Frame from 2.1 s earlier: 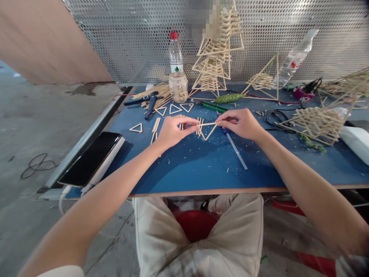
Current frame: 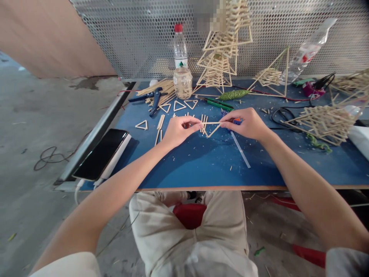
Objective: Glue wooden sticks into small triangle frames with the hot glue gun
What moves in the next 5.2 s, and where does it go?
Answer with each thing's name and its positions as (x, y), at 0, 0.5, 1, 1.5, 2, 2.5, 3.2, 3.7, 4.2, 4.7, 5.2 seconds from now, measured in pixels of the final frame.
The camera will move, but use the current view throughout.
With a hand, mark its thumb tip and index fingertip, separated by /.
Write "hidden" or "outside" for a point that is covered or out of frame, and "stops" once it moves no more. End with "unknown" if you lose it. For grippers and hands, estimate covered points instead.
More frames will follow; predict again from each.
wooden stick triangle frame: (210, 128) (209, 119) (208, 112) (196, 103) (201, 103) (201, 106) stops
blue hot glue gun: (230, 121) (230, 121) (230, 121) (230, 121) (229, 122) (227, 119) (225, 119) (227, 112) (239, 101) (237, 108) (242, 104)
short wooden stick: (160, 122) (160, 122) (160, 122) (160, 122) (160, 122) (160, 122) (163, 112) (165, 104) (216, 126) (212, 127) (210, 129)
short wooden stick: (161, 122) (161, 122) (161, 122) (161, 122) (161, 122) (161, 122) (164, 112) (167, 104) (217, 126) (219, 125) (226, 128)
short wooden stick: (162, 122) (162, 122) (162, 122) (162, 122) (162, 122) (162, 122) (165, 113) (168, 105) (218, 127) (220, 126) (228, 129)
left hand: (204, 124)/(201, 127) (202, 119)/(201, 120) (202, 123)/(199, 118) (188, 111)/(186, 109) (194, 108)/(190, 106) (170, 115)/(164, 117) (165, 122)/(160, 122) (168, 106)/(168, 110) (219, 131)/(215, 133) (220, 132)/(216, 131) (217, 130)/(218, 130)
right hand: (220, 124)/(219, 125) (217, 123)/(214, 121) (217, 120)/(218, 114) (226, 116)/(223, 114) (236, 129)/(231, 121) (234, 125)/(227, 118) (231, 126)/(224, 117) (228, 123)/(227, 114) (233, 111)/(236, 107) (221, 120)/(223, 118) (227, 116)/(230, 117)

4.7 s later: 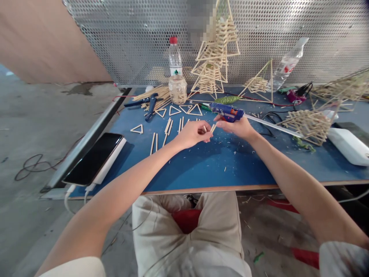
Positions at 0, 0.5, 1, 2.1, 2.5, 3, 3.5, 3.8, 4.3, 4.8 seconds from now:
blue hot glue gun: (228, 112) (232, 108) (232, 110) (230, 115) (230, 115) (230, 115) (230, 115) (230, 115) (230, 115) (238, 107)
left hand: (213, 135)/(210, 134) (211, 133)/(212, 133) (210, 128)/(211, 134) (212, 133)/(210, 140) stops
right hand: (214, 123)/(216, 121) (219, 119)/(223, 121) (221, 116)/(221, 119) (240, 105)/(231, 128) (235, 106)/(234, 126) (241, 107)/(234, 125) (237, 105)/(234, 127) (242, 105)/(235, 126) (237, 105)/(234, 125) (245, 99)/(235, 120)

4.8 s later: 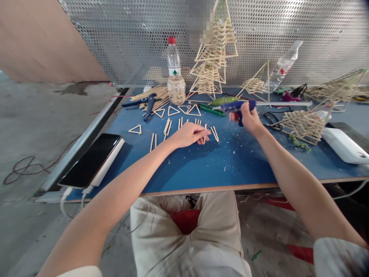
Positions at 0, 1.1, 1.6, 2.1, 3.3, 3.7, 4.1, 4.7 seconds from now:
blue hot glue gun: (238, 107) (235, 117) stops
short wooden stick: (205, 133) (198, 117) (198, 122) (203, 126) (204, 134) stops
short wooden stick: (214, 134) (214, 134) (210, 134) (220, 118) (214, 131) stops
left hand: (211, 133)/(210, 140) (204, 116)/(204, 117) (206, 116)/(205, 123) (209, 121)/(210, 124) (212, 131)/(208, 137) stops
right hand: (244, 100)/(234, 120) (213, 133)/(216, 132) (209, 136)/(215, 139) (221, 120)/(225, 126) (212, 132)/(211, 132) stops

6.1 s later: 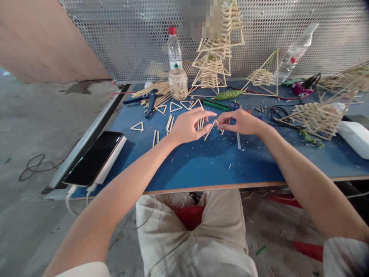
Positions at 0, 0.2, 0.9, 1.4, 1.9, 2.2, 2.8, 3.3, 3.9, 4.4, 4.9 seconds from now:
left hand: (210, 126)/(216, 117) (211, 127)/(216, 119) (211, 128)/(216, 121) (212, 128)/(216, 122) (212, 128)/(216, 121) (212, 128)/(218, 118) (212, 128)/(218, 120) (215, 128)/(217, 123) (215, 127)/(218, 123) (208, 112)/(207, 104) (208, 107)/(205, 112)

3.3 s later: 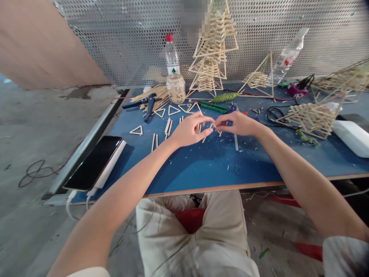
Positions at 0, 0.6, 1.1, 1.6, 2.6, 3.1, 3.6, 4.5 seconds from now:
short wooden stick: (208, 133) (208, 133) (207, 133) (207, 132) (207, 132) (200, 120) (196, 114) (203, 131)
short wooden stick: (217, 129) (217, 129) (217, 129) (217, 129) (216, 127) (208, 112) (203, 105) (210, 127)
short wooden stick: (220, 134) (220, 134) (220, 134) (220, 134) (220, 134) (222, 129) (217, 132) (210, 142)
left hand: (212, 130)/(215, 125) (212, 129)/(215, 125) (205, 115)/(204, 107) (205, 110)/(203, 114) (215, 121)/(211, 124) (200, 107)/(198, 110) (193, 100)/(192, 105) (208, 120)/(206, 125)

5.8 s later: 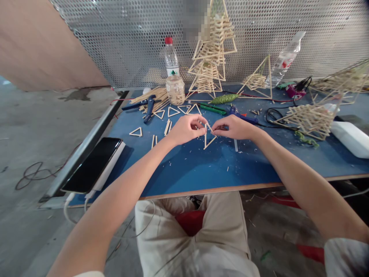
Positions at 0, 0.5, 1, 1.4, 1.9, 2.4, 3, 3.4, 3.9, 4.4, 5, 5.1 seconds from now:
left hand: (206, 132)/(206, 127) (206, 135)/(206, 130) (206, 136)/(208, 130) (207, 136)/(209, 131) (208, 137)/(210, 128) (208, 136)/(211, 129) (203, 145)/(196, 144) (201, 142)/(197, 141) stops
right hand: (213, 134)/(211, 136) (214, 134)/(212, 136) (215, 136)/(214, 137) (214, 136)/(213, 137) (214, 136)/(214, 137) (215, 135)/(214, 137) (215, 137)/(217, 138) (216, 136)/(216, 137) (214, 138)/(216, 140) (213, 140)/(216, 140) (242, 125)/(239, 116) (244, 124)/(241, 116)

